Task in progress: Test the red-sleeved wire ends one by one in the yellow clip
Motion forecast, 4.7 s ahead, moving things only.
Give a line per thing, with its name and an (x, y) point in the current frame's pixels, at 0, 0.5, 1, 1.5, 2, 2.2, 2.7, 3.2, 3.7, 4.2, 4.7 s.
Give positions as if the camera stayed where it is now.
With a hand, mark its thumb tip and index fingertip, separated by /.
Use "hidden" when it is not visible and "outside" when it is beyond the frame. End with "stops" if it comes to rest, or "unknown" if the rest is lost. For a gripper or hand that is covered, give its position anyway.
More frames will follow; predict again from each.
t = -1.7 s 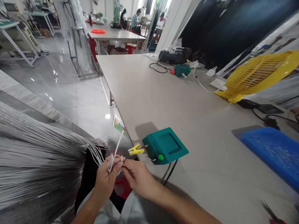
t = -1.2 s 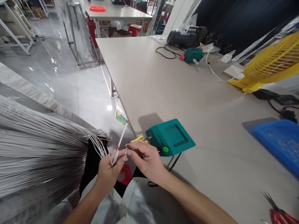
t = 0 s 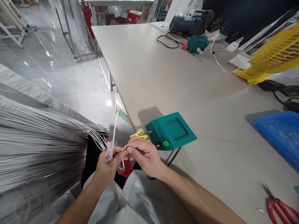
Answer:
bunch of white wires with red-sleeved ends: (110, 153) (107, 153) (111, 155) (110, 152) (110, 154) (110, 154) (107, 153) (111, 152) (108, 152) (111, 146) (116, 143)
left hand: (125, 152)/(127, 157) (122, 151)/(125, 152) (124, 156)/(125, 164) (124, 152)/(126, 155) (124, 152)/(127, 151) (125, 154)/(127, 152) (124, 152)/(125, 150) (124, 151)/(126, 149) (125, 153)/(126, 150) (125, 146)/(121, 134) (131, 143)/(127, 132)
right hand: (128, 148)/(125, 154) (133, 146)/(127, 143) (128, 159)/(129, 160) (128, 149)/(126, 152) (130, 150)/(126, 149) (129, 153)/(127, 151) (130, 150)/(127, 143) (130, 154)/(131, 156) (127, 152)/(125, 146) (144, 137)/(140, 131) (146, 134)/(147, 133)

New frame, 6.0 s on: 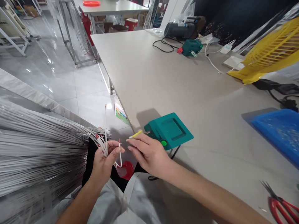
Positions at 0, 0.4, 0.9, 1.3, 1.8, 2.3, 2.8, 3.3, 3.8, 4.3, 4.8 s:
bunch of white wires with red-sleeved ends: (104, 149) (107, 151) (102, 144) (117, 154) (101, 154) (95, 156) (99, 152) (107, 154) (94, 159) (99, 156) (93, 156)
left hand: (120, 148)/(118, 145) (122, 152)/(123, 153) (113, 140)/(116, 141) (129, 156)/(128, 161) (101, 141)/(109, 138) (105, 150)/(110, 147) (116, 148)/(116, 144) (118, 153)/(119, 153) (112, 150)/(111, 152) (115, 155)/(116, 155) (113, 153)/(113, 153)
right hand: (132, 147)/(127, 141) (123, 149)/(119, 151) (144, 174)/(143, 190) (124, 144)/(120, 140) (130, 140)/(128, 145) (121, 156)/(123, 165) (119, 156)/(115, 153) (120, 149)/(115, 150) (114, 147)/(112, 151) (116, 152)/(113, 156) (113, 152)/(111, 153)

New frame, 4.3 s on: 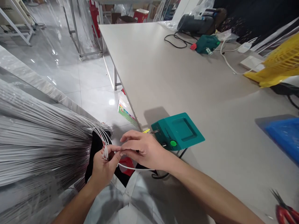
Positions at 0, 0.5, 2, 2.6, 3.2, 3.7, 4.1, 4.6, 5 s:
bunch of white wires with red-sleeved ends: (106, 152) (101, 151) (106, 156) (107, 154) (121, 142) (123, 141) (125, 143) (119, 144) (107, 143)
left hand: (122, 152)/(123, 152) (121, 149)/(120, 149) (124, 150)/(124, 151) (126, 149)/(125, 149) (134, 141)/(132, 132) (138, 140)/(133, 130) (138, 141)/(134, 131) (133, 142)/(129, 132) (119, 141)/(117, 129)
right hand: (125, 149)/(121, 152) (121, 148)/(120, 149) (127, 148)/(124, 150) (132, 151)/(130, 149) (156, 132)/(147, 132) (156, 131)/(152, 139) (151, 134)/(150, 131) (146, 141)/(143, 122) (132, 177)/(127, 168)

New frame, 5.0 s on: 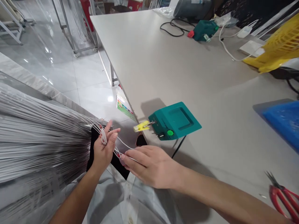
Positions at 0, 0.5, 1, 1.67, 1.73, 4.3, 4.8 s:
bunch of white wires with red-sleeved ends: (104, 137) (77, 151) (71, 178) (54, 158) (52, 158) (63, 188) (93, 166)
single white wire with red-sleeved end: hidden (108, 151) (116, 151) (124, 137) (124, 134) (114, 122) (119, 122)
left hand: (116, 134)/(113, 123) (86, 143)/(93, 136) (79, 171)/(97, 174) (18, 153)/(54, 155) (12, 153)/(51, 155) (73, 186)/(93, 198) (104, 162)/(108, 173)
right hand: (129, 167)/(123, 159) (112, 157)/(109, 155) (103, 138)/(98, 138) (125, 159)/(122, 160) (126, 158)/(121, 155) (107, 126)/(107, 131) (105, 97)/(100, 92)

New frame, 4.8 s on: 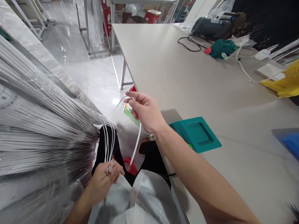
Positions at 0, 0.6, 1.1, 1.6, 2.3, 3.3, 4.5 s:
bunch of white wires with red-sleeved ends: (109, 168) (129, 149) (116, 143) (128, 143) (129, 147) (133, 146) (132, 152)
left hand: (121, 166)/(123, 177) (144, 153)/(142, 152) (127, 137)/(132, 135) (142, 140)/(141, 138) (144, 144)/(144, 147) (147, 146)/(146, 149) (146, 148)/(145, 150)
right hand: (129, 102)/(124, 96) (131, 146)/(129, 150) (141, 147)/(139, 153) (154, 142)/(146, 138) (153, 141)/(148, 146) (150, 145)/(149, 148) (151, 147)/(146, 147)

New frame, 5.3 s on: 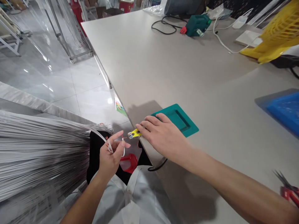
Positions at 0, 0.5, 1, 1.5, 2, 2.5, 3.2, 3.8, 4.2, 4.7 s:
bunch of white wires with red-sleeved ends: (110, 146) (116, 144) (117, 146) (105, 150) (101, 156) (96, 148) (103, 152) (105, 155) (108, 155) (105, 158)
left hand: (125, 141)/(123, 132) (131, 140)/(126, 130) (130, 141)/(127, 132) (121, 144)/(119, 143) (120, 152)/(122, 154) (114, 147)/(114, 145) (111, 144)/(122, 145) (120, 146)/(122, 144) (123, 148)/(125, 148) (120, 150)/(123, 151)
right hand: (146, 130)/(138, 127) (145, 128)/(144, 132) (140, 137)/(136, 122) (133, 142)/(130, 135) (119, 153)/(118, 154) (130, 146)/(122, 148) (125, 143)/(126, 153) (126, 144)/(120, 145) (125, 143)/(123, 148) (127, 145)/(123, 140)

